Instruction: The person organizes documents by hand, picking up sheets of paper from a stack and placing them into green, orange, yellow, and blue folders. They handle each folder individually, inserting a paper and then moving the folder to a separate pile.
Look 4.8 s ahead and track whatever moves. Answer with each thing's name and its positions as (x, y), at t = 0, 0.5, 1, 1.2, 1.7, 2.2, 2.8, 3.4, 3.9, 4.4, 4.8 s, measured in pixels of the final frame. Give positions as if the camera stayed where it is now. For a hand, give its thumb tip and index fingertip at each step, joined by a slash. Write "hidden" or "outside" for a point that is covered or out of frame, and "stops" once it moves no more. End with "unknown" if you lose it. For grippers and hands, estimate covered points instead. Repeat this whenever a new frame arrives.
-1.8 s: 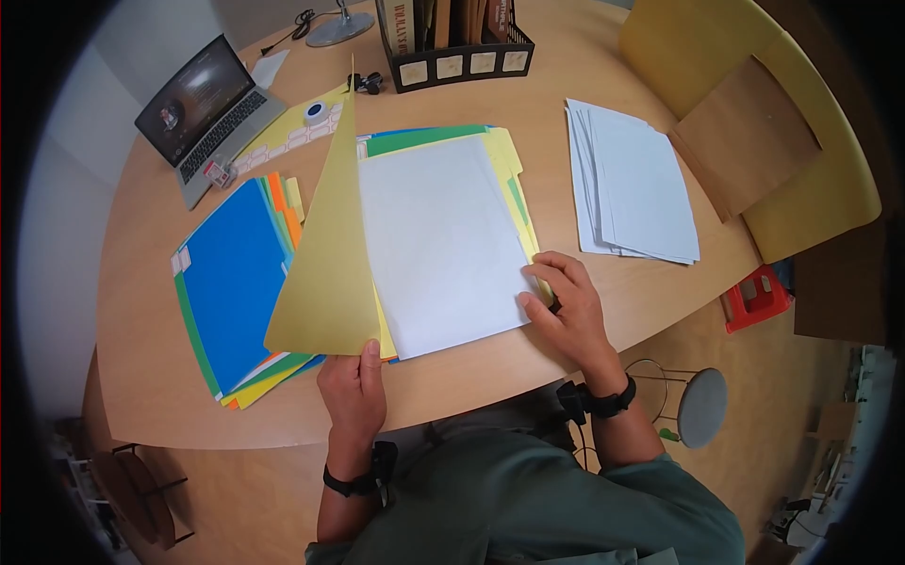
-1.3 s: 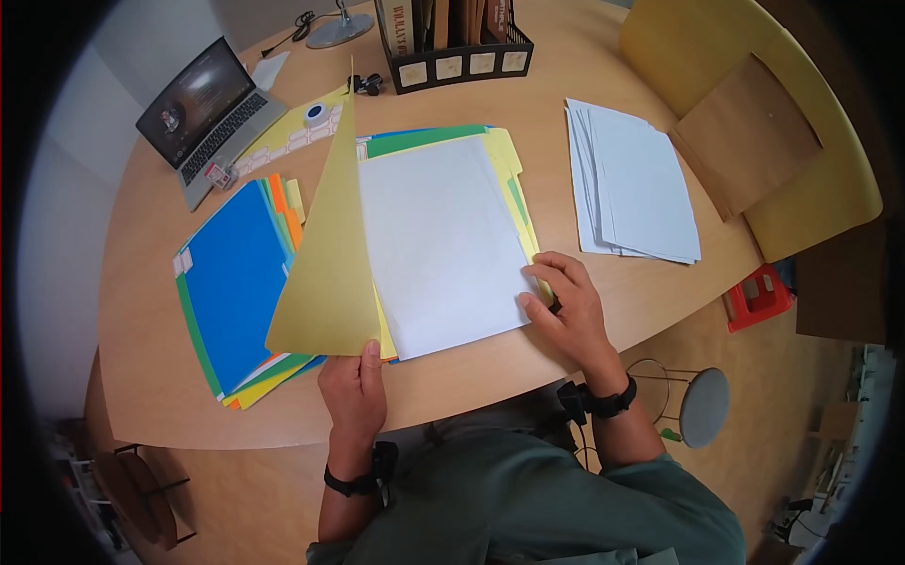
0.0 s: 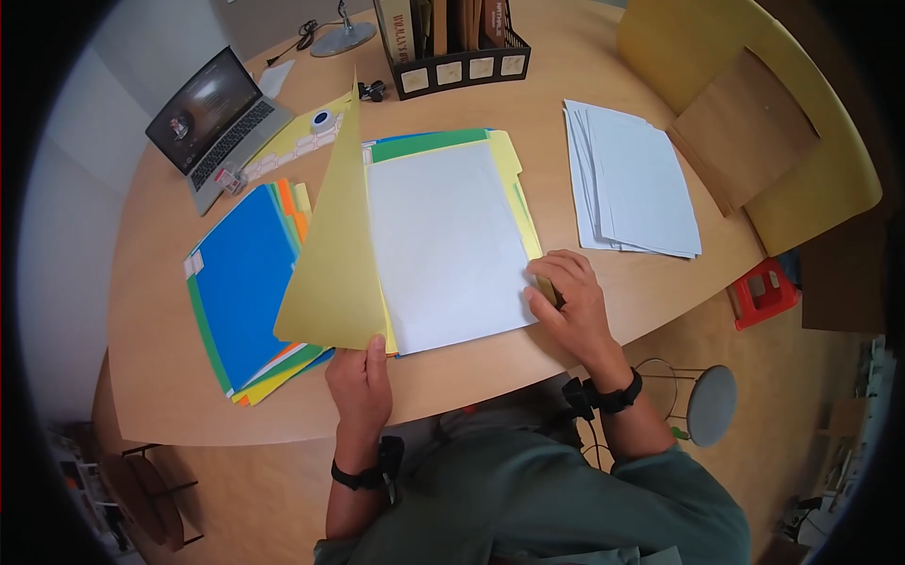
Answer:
yellow folder: (344, 247) (343, 249) (345, 244) (343, 248) (370, 255) (367, 261) (465, 251) (462, 244) (463, 244) (391, 233) (245, 281)
white sheet of paper: (448, 246) (444, 248) (444, 247) (449, 243) (482, 235) (454, 247) hidden hidden hidden hidden hidden
left hand: (377, 339)/(377, 344) (377, 340)/(378, 346) (376, 340)/(377, 342) (375, 340)/(376, 340) (366, 340)/(369, 333) (376, 343)/(376, 330) (390, 342)/(384, 327) (388, 335)/(383, 330) (385, 339)/(375, 333) (331, 348)/(330, 342) (212, 376)/(212, 363)
right hand: (530, 295)/(532, 268) (512, 305)/(521, 262) (508, 300)/(514, 246) (515, 282)/(524, 236) (553, 245)/(553, 230) (519, 273)/(519, 257) (548, 257)/(526, 269) (536, 278)/(525, 258) (537, 280)/(525, 253) (524, 284)/(521, 269) (521, 288)/(518, 274)

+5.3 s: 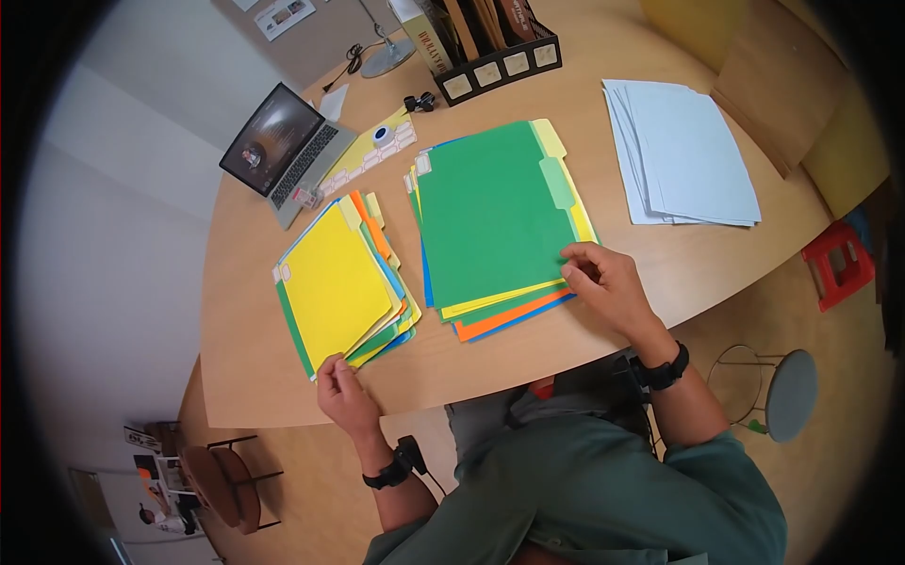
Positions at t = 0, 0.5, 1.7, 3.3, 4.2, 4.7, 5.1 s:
left hand: (338, 363)/(341, 356) (415, 339)/(418, 338) (417, 340)/(396, 317) (428, 337)/(423, 328) (428, 336)/(426, 333) (425, 335)/(421, 327) (427, 336)/(426, 334)

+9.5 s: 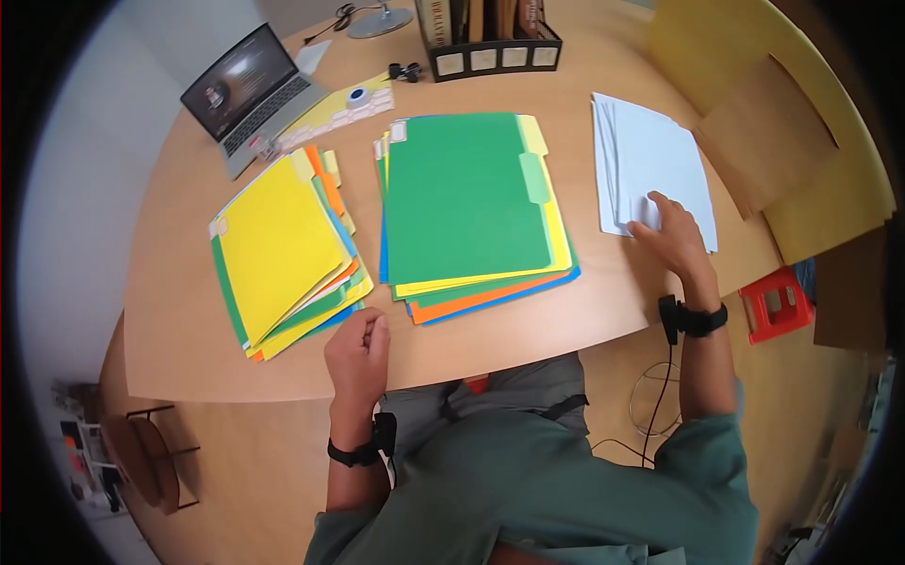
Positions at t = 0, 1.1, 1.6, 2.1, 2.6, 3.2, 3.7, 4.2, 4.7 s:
green folder: (467, 201) (468, 201) (477, 216) (473, 212) (448, 216) (378, 227) (378, 232) (483, 216) (426, 200)
white sheet of paper: (660, 169) (660, 169) (660, 169) (664, 173) (645, 163) (477, 214) (461, 224) hidden hidden
left hand: (381, 320)/(378, 317) (421, 303)/(397, 258) (403, 288)/(403, 254) (403, 285)/(399, 253) (393, 264)/(384, 258) (391, 284)/(391, 282) (402, 294)/(388, 274) (392, 303)/(386, 270) (386, 284)/(388, 260)
right hand: (632, 225)/(652, 194) (527, 217)/(522, 188) (623, 152)/(628, 128) (644, 218)/(651, 190) (627, 202)/(618, 176) (443, 286)/(429, 268) (486, 263)/(490, 237) (579, 237)/(568, 231) (572, 246)/(572, 232)

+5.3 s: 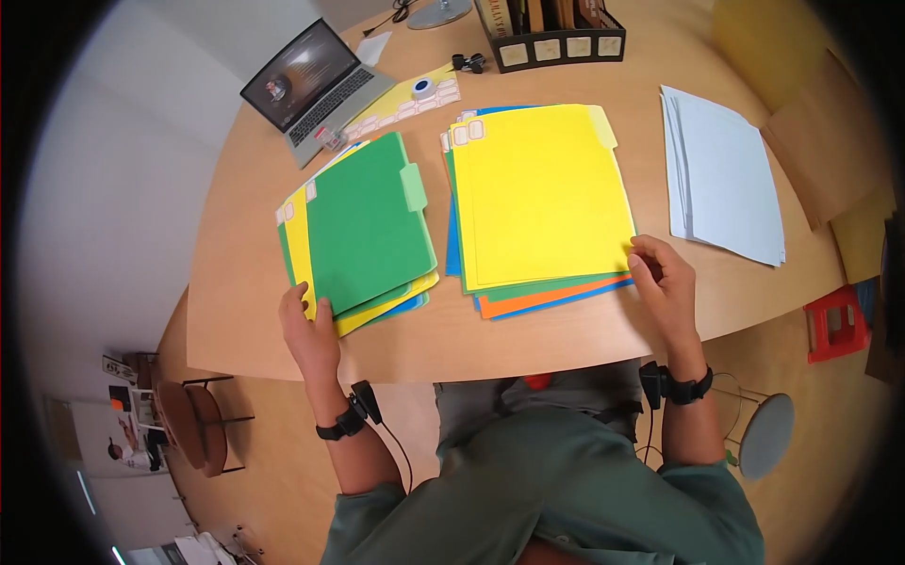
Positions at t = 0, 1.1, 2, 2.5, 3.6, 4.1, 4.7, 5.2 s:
yellow folder: (543, 195) (608, 197) (584, 197) stops
left hand: (317, 299)/(304, 283) (504, 291)/(495, 250) (490, 271)/(486, 265) (483, 266)/(480, 262) stops

